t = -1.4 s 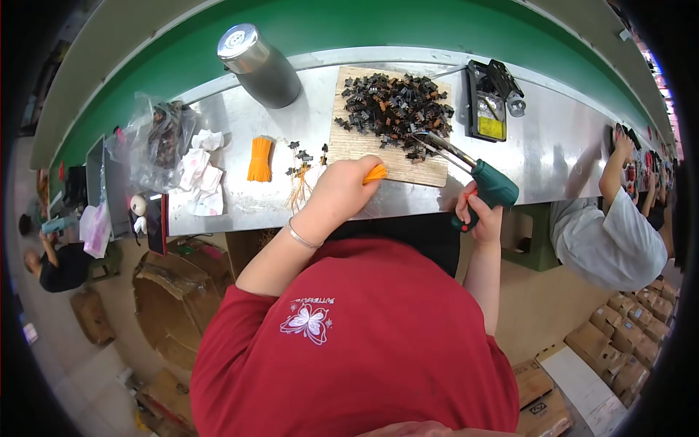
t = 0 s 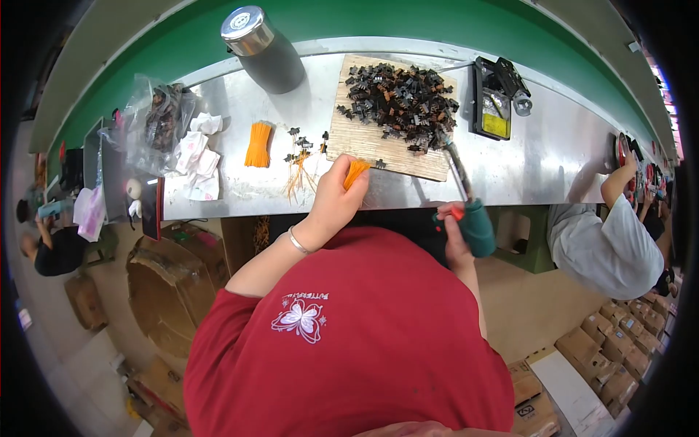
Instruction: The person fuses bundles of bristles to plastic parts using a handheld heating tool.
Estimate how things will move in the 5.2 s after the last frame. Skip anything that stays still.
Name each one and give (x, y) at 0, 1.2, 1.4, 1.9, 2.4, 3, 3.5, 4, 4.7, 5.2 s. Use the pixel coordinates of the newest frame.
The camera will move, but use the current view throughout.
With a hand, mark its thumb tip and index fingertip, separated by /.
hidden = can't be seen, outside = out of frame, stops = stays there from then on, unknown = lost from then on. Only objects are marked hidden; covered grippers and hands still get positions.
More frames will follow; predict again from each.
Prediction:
green-handled soldering gun: (474, 224) (442, 241) (441, 241) (441, 238) (443, 240) (444, 238) (445, 238) (444, 238) (453, 237) (479, 204)
right hand: (447, 214)/(446, 208) (415, 237)/(416, 236) (414, 237)/(416, 234) (414, 236)/(416, 230) (420, 234)/(416, 233) (420, 234)/(418, 229) (422, 233)/(420, 229) (419, 232)/(422, 228) (423, 235)/(426, 232) (453, 210)/(451, 206)

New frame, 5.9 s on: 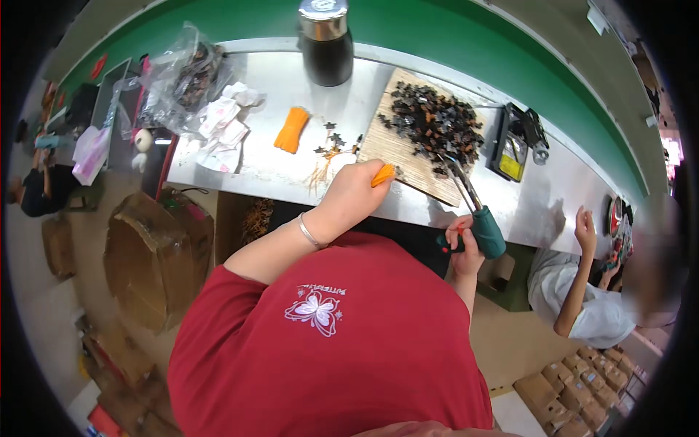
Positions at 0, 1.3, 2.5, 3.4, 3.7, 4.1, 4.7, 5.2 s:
green-handled soldering gun: (486, 229) (487, 224) (482, 232) (462, 226) (459, 227) (458, 229) (462, 225) (467, 223)
bundle of orange strands: (383, 175) (164, 169) (414, 157) (404, 168) (404, 182) (403, 185) (403, 200) (406, 225)
small black plastic part: (399, 172) (381, 151) stops
left hand: (391, 179)/(379, 177) (165, 166)/(158, 163) (413, 163)/(408, 153) (415, 172)/(410, 159) (413, 184)/(414, 170) (409, 187)/(417, 172) (405, 205)/(422, 184) (410, 231)/(423, 215)
right hand: (464, 231)/(462, 226) (467, 225)/(463, 225) (462, 224)/(455, 224) (448, 224)/(458, 217) (445, 228)/(454, 220) (446, 230)/(456, 221) (446, 227)/(458, 214) (451, 225)/(455, 215)

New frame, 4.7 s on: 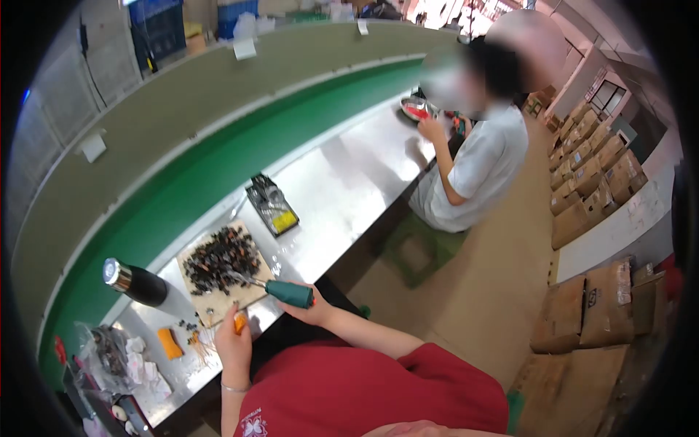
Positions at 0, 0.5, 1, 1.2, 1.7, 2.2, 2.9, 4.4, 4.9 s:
bundle of orange strands: (238, 322) (247, 333) (247, 347) (250, 348) (255, 339) (258, 345) (268, 338) hidden (212, 335)
left hand: (244, 323)/(235, 304) (253, 334)/(246, 319) (254, 345)/(247, 333) (257, 346)/(250, 334) (263, 340)/(255, 326) (265, 344)/(260, 331) (273, 336)/(271, 324) (225, 359)/(223, 349) (220, 335)/(215, 329)

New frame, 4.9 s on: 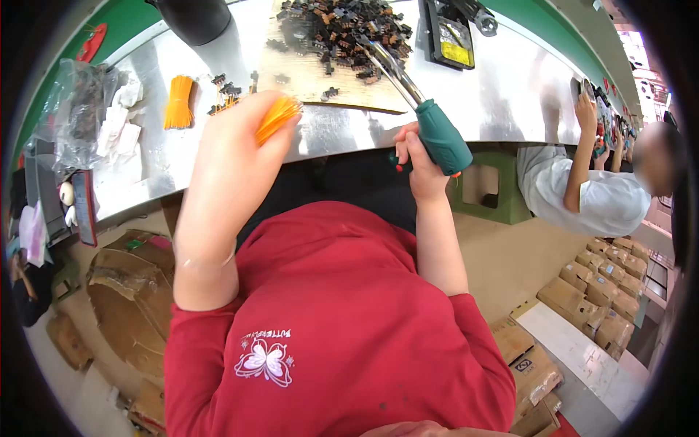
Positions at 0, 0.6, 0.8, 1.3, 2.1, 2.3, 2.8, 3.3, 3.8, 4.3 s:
green-handled soldering gun: (440, 134) (441, 132) (440, 132) (438, 148) (436, 154) (436, 157) (434, 161) (438, 162) (417, 187) (416, 188)
bundle of orange strands: (277, 117) (326, 99) (319, 101) (312, 110) (294, 115) (298, 114) (303, 115) (297, 115) (301, 112) (302, 110)
left hand: (293, 125)/(289, 110) (330, 101)/(327, 91) (326, 102)/(323, 93) (318, 110)/(321, 96) (313, 114)/(300, 125) (316, 113)/(302, 123) (317, 116)/(304, 119) (313, 113)/(300, 120) stops
right hand: (407, 134)/(402, 137) (408, 132)/(402, 135) (407, 133)/(403, 135) (405, 142)/(401, 138) (401, 144)/(401, 140) (401, 143)/(400, 145) (400, 144)/(398, 145) (402, 150)/(402, 149) (385, 184)/(388, 178) (380, 184)/(381, 182)

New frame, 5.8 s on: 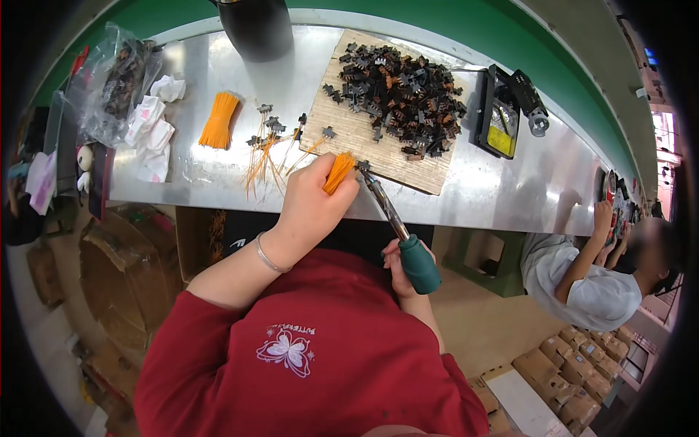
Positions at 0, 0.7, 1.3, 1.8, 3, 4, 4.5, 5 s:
bundle of orange strands: (339, 172) (339, 171) (330, 167) (324, 171) (331, 181) (341, 176) stops
left hand: (350, 177)/(334, 182) (348, 179)/(335, 183) (343, 162)/(346, 175) (338, 169)/(348, 149) (349, 181)/(340, 184) stops
right hand: (387, 252)/(394, 246) (389, 255)/(394, 251) (390, 257)/(396, 254) (402, 264)/(404, 262) (396, 257)/(392, 253) stops

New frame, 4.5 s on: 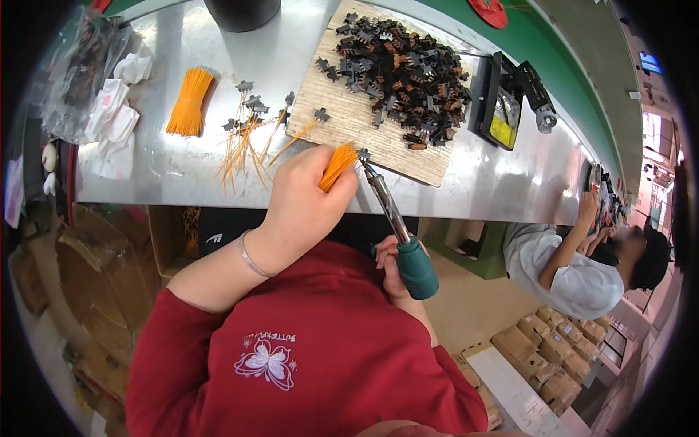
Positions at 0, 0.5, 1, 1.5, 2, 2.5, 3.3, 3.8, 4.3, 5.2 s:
green-handled soldering gun: (415, 264) (418, 265) (420, 267) (421, 265) (419, 263) (419, 263) (449, 259) (473, 213) (468, 209) (479, 224)
left hand: (347, 170)/(330, 175) (347, 170)/(329, 176) (346, 170)/(329, 177) (350, 169)/(336, 173) (353, 171)/(338, 175) (355, 171)/(339, 176) (352, 175)/(343, 173) (354, 170)/(344, 173) (361, 174)/(348, 176) (366, 172)/(349, 180)
right hand: (385, 249)/(384, 246) (388, 248)/(387, 246) (391, 255)/(391, 237) (391, 250)/(389, 244) (386, 248)/(387, 246) (386, 250)/(388, 247) (419, 242)/(423, 237) (454, 210)/(453, 202) (449, 211)/(453, 198) (460, 222)/(458, 219)

